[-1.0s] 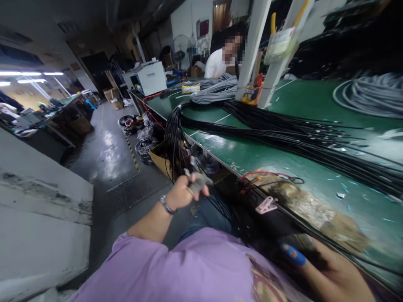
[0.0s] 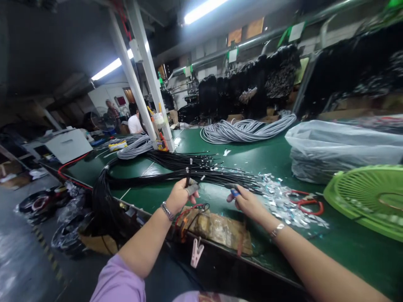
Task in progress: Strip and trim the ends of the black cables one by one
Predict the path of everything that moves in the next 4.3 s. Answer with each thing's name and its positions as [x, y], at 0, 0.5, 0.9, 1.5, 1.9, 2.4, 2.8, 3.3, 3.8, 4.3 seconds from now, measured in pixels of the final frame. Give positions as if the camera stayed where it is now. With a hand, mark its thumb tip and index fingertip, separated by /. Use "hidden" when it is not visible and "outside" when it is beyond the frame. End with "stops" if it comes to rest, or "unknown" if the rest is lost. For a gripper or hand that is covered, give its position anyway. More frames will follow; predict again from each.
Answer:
black cable with stripped ends: [188, 181] [216, 176] [218, 185] [219, 183] [215, 180] [215, 180] [223, 187] [215, 181] stops
small snips with red strap: [233, 194] [234, 191] [244, 189] [241, 190] [236, 193] [236, 193] [239, 191] [235, 193] stops
left hand: [202, 183]/[197, 188] [229, 180]/[220, 185] [224, 190]/[222, 191] [232, 189]/[224, 194] [228, 182]/[220, 190] [228, 187]/[220, 192] [231, 196]/[226, 195] [229, 187]/[221, 191] [231, 190]/[220, 192] [231, 190]/[220, 193]
right hand: [228, 190]/[224, 191] [229, 188]/[222, 186] [232, 183]/[233, 193] [230, 186]/[235, 195] [231, 192]/[231, 191] [237, 195]/[229, 188] [232, 191]/[236, 198] [235, 193]/[231, 188] [236, 195]/[232, 193] [235, 196]/[234, 197]

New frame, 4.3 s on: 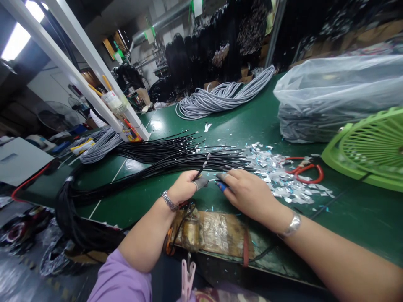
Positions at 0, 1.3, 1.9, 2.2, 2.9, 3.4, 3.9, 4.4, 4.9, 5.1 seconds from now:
black cable with stripped ends: [198, 174] [200, 175] [201, 175] [201, 176] [204, 180] [202, 179] [196, 171] [200, 174] stops
left hand: [217, 181]/[204, 185] [218, 184]/[206, 187] [217, 186]/[206, 189] [217, 187]/[207, 189] [218, 192]/[210, 192] [218, 190]/[210, 189] [211, 173]/[204, 180] [216, 180]/[206, 186] stops
right hand: [222, 183]/[221, 184] [221, 185]/[221, 186] [219, 188]/[218, 188] [217, 188]/[213, 189] [213, 187]/[220, 193] [210, 189]/[220, 194] [216, 181]/[213, 181] [218, 180]/[213, 178] [216, 185]/[217, 187] [218, 186]/[219, 188]

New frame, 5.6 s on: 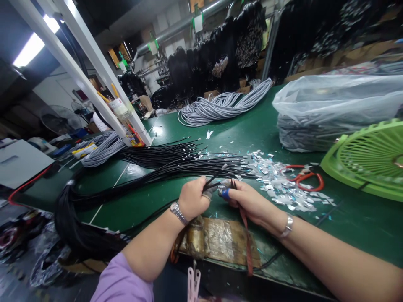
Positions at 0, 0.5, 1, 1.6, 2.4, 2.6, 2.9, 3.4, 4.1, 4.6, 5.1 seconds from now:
black cable with stripped ends: [208, 183] [196, 176] [199, 179] [209, 183] [210, 184] [207, 183] [206, 183] [210, 190] [208, 189] [209, 192] [208, 188]
small snips with red strap: [230, 187] [214, 207] [221, 189] [229, 188] stops
left hand: [210, 189]/[208, 191] [205, 176]/[202, 181] [209, 182]/[205, 186] [210, 189]/[211, 190] [214, 190]/[211, 192] [215, 189]/[214, 191] [218, 189]/[214, 193] [221, 202]/[213, 206] [218, 197]/[211, 199] [222, 203]/[213, 204] [219, 199]/[211, 200]
right hand: [221, 193]/[223, 192] [213, 208]/[222, 215] [215, 188]/[213, 190] [216, 187]/[217, 190] [216, 187]/[220, 191] [216, 188]/[219, 190] [217, 186]/[218, 190] [222, 196]/[222, 193] [222, 195]/[222, 186] [222, 190]/[223, 188] [220, 198]/[224, 190]

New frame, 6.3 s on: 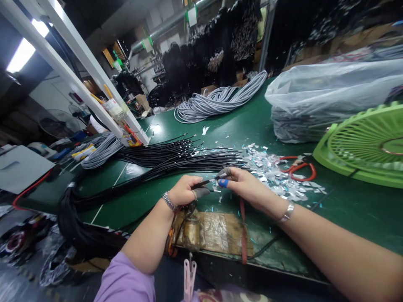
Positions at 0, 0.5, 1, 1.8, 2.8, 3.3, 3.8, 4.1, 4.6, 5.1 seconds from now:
black cable with stripped ends: [201, 183] [202, 185] [200, 179] [201, 179] [204, 184] [200, 176] [202, 178] [201, 183] [202, 180] [194, 176]
small snips with red strap: [227, 179] [225, 181] [225, 186] [225, 179] [224, 183] [222, 186] [222, 188] [227, 176] [223, 191] [223, 177]
left hand: [213, 193]/[206, 194] [213, 192]/[206, 194] [212, 186]/[208, 187] [207, 183]/[201, 188] [216, 193]/[208, 195] [212, 183]/[207, 190] [213, 188]/[208, 192] [214, 191]/[210, 191] [211, 187]/[211, 187] [206, 178]/[200, 183]
right hand: [217, 182]/[218, 179] [215, 186]/[215, 179] [221, 189]/[218, 184] [213, 182]/[218, 175] [212, 186]/[215, 184] [213, 186]/[211, 187] [213, 188]/[214, 192] [218, 177]/[217, 178] [226, 189]/[215, 190] [216, 178]/[217, 182]

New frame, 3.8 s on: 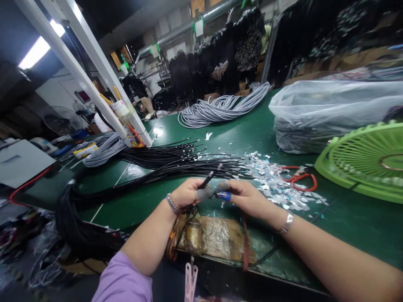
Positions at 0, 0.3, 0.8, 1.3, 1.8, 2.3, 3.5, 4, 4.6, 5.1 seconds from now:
black cable with stripped ends: [205, 182] [205, 187] [205, 184] [197, 179] [202, 182] [203, 181] [208, 184] [205, 181] [205, 181] [200, 178]
small snips with red strap: [225, 193] [231, 181] [226, 196] [226, 182] [225, 188] [227, 187] [226, 187] [230, 182] [226, 188] [226, 190]
left hand: [217, 192]/[211, 196] [217, 195]/[213, 195] [214, 191]/[214, 192] [210, 182]/[203, 186] [209, 185]/[204, 190] [216, 186]/[207, 191] [220, 191]/[212, 196] [218, 188]/[211, 195] [218, 188]/[210, 194] [214, 181]/[207, 190]
right hand: [216, 192]/[217, 197] [222, 182]/[221, 183] [228, 194]/[217, 195] [220, 183]/[220, 187] [214, 188]/[217, 190] [220, 187]/[220, 189] [217, 186]/[218, 181] [219, 179]/[222, 177] [222, 189]/[219, 181] [225, 190]/[219, 181]

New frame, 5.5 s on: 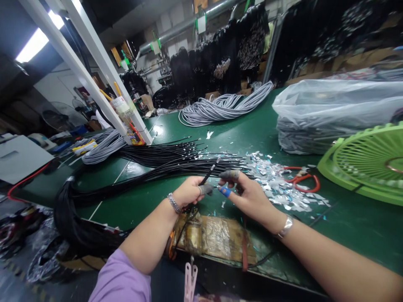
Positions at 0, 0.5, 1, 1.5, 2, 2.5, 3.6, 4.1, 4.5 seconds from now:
black cable with stripped ends: [205, 179] [211, 189] [206, 181] [212, 198] [154, 190] outside outside outside outside
small snips with red strap: [227, 188] [230, 182] [225, 188] [229, 206] [227, 196] [221, 216] outside outside outside
left hand: [219, 186]/[211, 192] [222, 197]/[212, 199] [222, 189]/[212, 192] [220, 209]/[213, 209] [173, 201]/[172, 198] outside outside outside outside
right hand: [223, 186]/[220, 179] [220, 184]/[223, 180] [214, 188]/[214, 190] [221, 213]/[223, 214] [218, 193]/[223, 197] [216, 229]/[218, 221] outside outside outside

